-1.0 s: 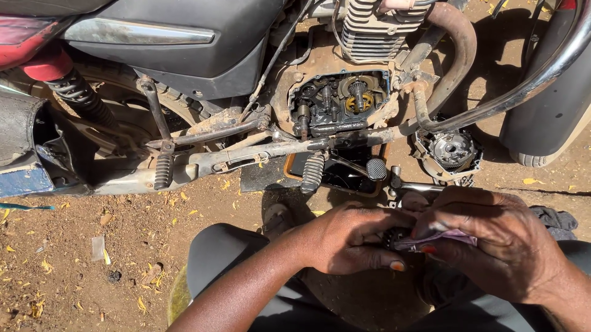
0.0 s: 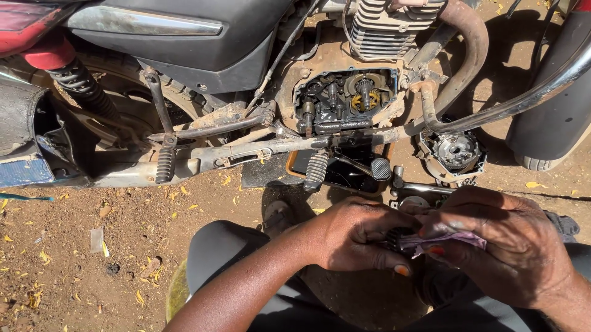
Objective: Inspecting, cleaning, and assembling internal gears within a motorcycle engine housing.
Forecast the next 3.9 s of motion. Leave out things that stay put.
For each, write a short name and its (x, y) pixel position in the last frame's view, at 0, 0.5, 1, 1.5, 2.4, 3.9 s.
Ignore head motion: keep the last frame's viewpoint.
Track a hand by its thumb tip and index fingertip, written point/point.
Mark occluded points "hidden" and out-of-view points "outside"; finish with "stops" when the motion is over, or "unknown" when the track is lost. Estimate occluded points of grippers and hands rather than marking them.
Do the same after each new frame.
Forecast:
small steel gear: (397, 240) (396, 240) (402, 236) (377, 223) (369, 217) (386, 216)
purple cleaning rag: (445, 240) (439, 236) (453, 232) (466, 210) (430, 218) hidden
left hand: (401, 270)/(418, 228) (403, 274)/(421, 225) (406, 266)/(424, 218) (384, 256)/(396, 202) (354, 239)/(389, 198) (371, 201)/(396, 210)
right hand: (443, 250)/(436, 215) (424, 252)/(419, 230) (473, 235)/(465, 218) (563, 162)/(549, 161) (475, 183)/(475, 174) (379, 240)/(383, 196)

